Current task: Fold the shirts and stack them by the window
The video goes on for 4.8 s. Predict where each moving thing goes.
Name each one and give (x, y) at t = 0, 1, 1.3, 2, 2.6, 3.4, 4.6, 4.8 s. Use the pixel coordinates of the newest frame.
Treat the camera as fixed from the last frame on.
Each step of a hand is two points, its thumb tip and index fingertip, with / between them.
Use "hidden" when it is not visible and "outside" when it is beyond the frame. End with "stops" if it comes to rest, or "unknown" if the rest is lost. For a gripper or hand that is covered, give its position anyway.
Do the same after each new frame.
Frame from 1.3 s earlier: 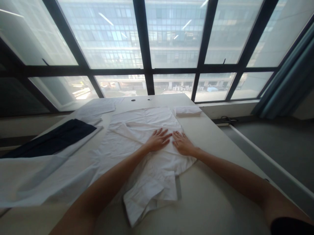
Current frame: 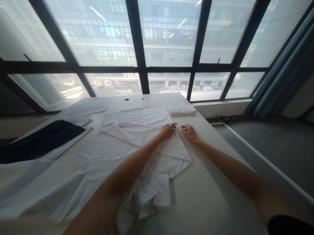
white long-sleeved shirt: (140, 145) (139, 149) (140, 151) (140, 157) (143, 156) (144, 158) (145, 161) (145, 161)
left hand: (173, 130)/(177, 124) (185, 159)/(189, 149) (150, 134)/(151, 128) unknown
right hand: (183, 129)/(180, 127) (177, 127)/(176, 125) (168, 133)/(166, 128) (166, 145)/(166, 136) (155, 140)/(155, 132) (170, 139)/(169, 131) stops

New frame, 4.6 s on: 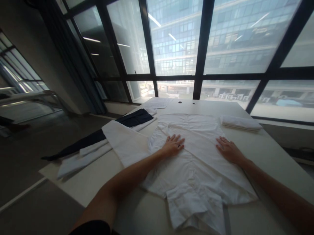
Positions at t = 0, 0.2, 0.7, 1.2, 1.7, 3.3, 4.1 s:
left hand: (184, 146)/(184, 139) (184, 146)/(184, 139) (173, 138)/(174, 134) (128, 143)/(127, 139) (125, 144)/(129, 142) (131, 139)/(129, 134) (145, 139)/(150, 136)
right hand: (218, 145)/(216, 139) (218, 145)/(216, 140) (218, 145)/(216, 140) (218, 146)/(217, 140) (219, 145)/(217, 140) (146, 149)/(144, 148) (181, 115)/(180, 116)

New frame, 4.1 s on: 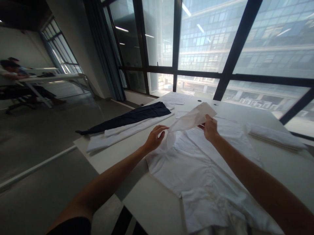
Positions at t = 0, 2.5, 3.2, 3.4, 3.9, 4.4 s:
left hand: (165, 132)/(170, 130) (168, 138)/(170, 135) (171, 134)/(171, 133) stops
right hand: (205, 115)/(204, 115) (232, 132)/(234, 131) (235, 132)/(242, 129) (235, 132)/(241, 127) (167, 174)/(167, 170) (160, 175)/(161, 174)

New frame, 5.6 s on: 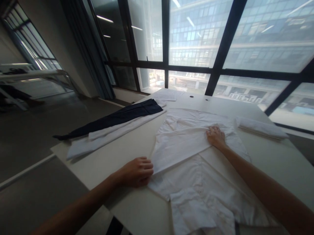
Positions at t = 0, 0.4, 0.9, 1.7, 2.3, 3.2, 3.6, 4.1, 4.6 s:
white long-sleeved shirt: (199, 154) (197, 153) (199, 155) (195, 152) (197, 153) (196, 153) (196, 148) (195, 133) (195, 134)
left hand: (148, 176)/(144, 180) (148, 176)/(143, 181) (149, 158)/(145, 163) (167, 148)/(171, 141) (162, 146)/(162, 136) (161, 163)/(165, 152) (167, 156)/(171, 146) (177, 130)/(177, 125) (168, 122)/(170, 120)
right hand: (208, 130)/(210, 127) (222, 127)/(225, 128) (223, 127)/(225, 125) (190, 143)/(188, 136) (198, 144)/(195, 137) (221, 156)/(221, 147) (219, 152)/(218, 144) (216, 135)/(216, 130) (217, 136)/(217, 130)

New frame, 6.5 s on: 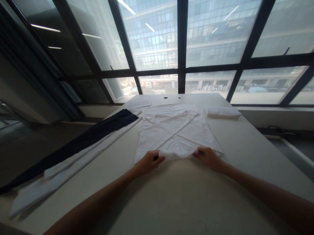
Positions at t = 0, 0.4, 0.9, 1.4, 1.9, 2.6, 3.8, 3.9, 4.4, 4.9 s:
white long-sleeved shirt: (174, 131) (175, 131) (174, 131) (173, 131) (174, 131) (173, 133) (174, 135) (175, 136) (183, 147) (190, 152)
left hand: (165, 157)/(162, 164) (164, 154)/(161, 147) (163, 150)/(164, 152) (181, 156)/(187, 148) (179, 156)/(183, 144) (169, 163)/(171, 150) (174, 168)/(176, 164) (174, 171)/(178, 166) (170, 153)/(175, 147) (159, 135)/(163, 133)
right hand: (194, 154)/(194, 157) (193, 150)/(192, 142) (194, 150)/(194, 154) (170, 149)/(169, 140) (174, 154)/(177, 141) (182, 157)/(183, 144) (180, 162)/(177, 160) (181, 164)/(179, 161) (191, 178)/(193, 177) (220, 181)/(217, 177)

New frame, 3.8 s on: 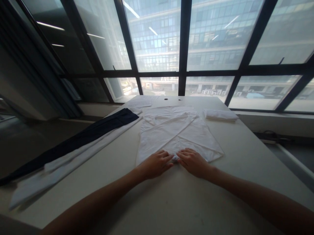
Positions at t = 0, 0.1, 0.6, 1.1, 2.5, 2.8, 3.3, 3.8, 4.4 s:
white long-sleeved shirt: (175, 133) (176, 134) (183, 144) (189, 149) (180, 148) stops
left hand: (173, 166)/(175, 162) (173, 169)/(177, 164) (170, 151)/(174, 146) (160, 135)/(163, 133) (153, 163)/(156, 150) (154, 174)/(155, 156) (147, 164)/(153, 151) (153, 161)/(160, 151) (153, 160)/(160, 150)
right hand: (179, 160)/(176, 159) (180, 162)/(177, 159) (189, 176)/(191, 175) (216, 179)/(214, 176) (230, 152)/(225, 147) (229, 148)/(224, 145) (222, 157)/(217, 149) (234, 157)/(225, 149) (230, 161)/(224, 152)

